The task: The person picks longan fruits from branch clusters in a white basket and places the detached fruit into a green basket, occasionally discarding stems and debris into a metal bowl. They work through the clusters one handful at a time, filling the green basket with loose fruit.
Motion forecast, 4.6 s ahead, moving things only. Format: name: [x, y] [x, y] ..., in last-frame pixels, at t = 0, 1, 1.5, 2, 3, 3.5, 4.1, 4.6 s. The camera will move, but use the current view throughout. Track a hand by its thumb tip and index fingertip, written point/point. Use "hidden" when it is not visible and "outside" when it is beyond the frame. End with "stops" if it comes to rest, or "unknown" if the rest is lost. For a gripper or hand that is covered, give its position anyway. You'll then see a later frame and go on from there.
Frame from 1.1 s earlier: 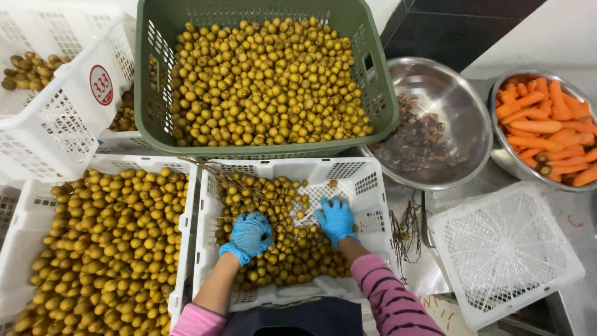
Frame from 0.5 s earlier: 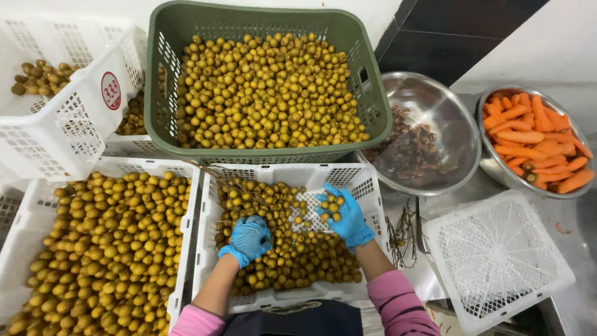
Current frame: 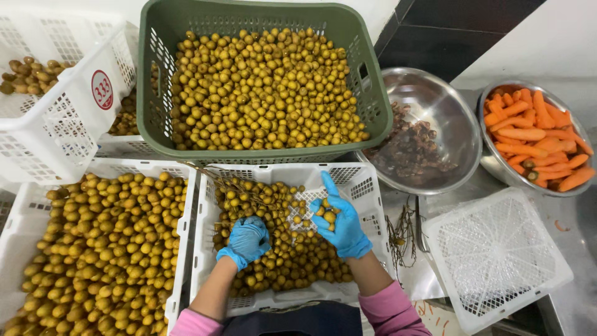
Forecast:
handful of longan fruits: [326, 214] [303, 219] hidden hidden hidden hidden hidden hidden
handful of longan fruits: hidden hidden hidden [294, 220] [318, 221] hidden hidden hidden
left hand: [268, 249]/[263, 245] [269, 248]/[264, 242] [268, 247]/[264, 241] [269, 249]/[264, 243] [267, 250]/[262, 245] [268, 250]/[264, 244] [268, 247]/[265, 241] [316, 239]/[315, 235]
right hand: [331, 199]/[324, 178] [296, 225]/[301, 213] [315, 139]/[319, 121] [288, 219]/[287, 212] [324, 202]/[303, 202] [304, 225]/[311, 220] [299, 133]/[308, 112] [325, 249]/[324, 244]

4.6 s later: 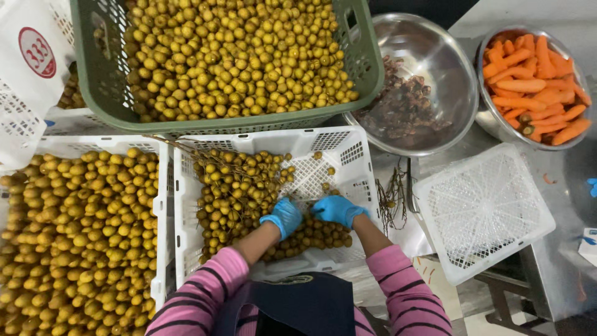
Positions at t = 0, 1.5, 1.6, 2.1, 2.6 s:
handful of longan fruits: hidden [316, 222] [317, 217] [315, 171] hidden
left hand: [303, 208]/[302, 204] [276, 217]/[274, 216] [268, 215]/[264, 215] [253, 213]/[252, 214] [248, 213]/[245, 212]
right hand: [313, 218]/[311, 213] [318, 206]/[301, 211] [321, 201]/[304, 201] [331, 143]/[306, 158] [297, 206]/[302, 197]

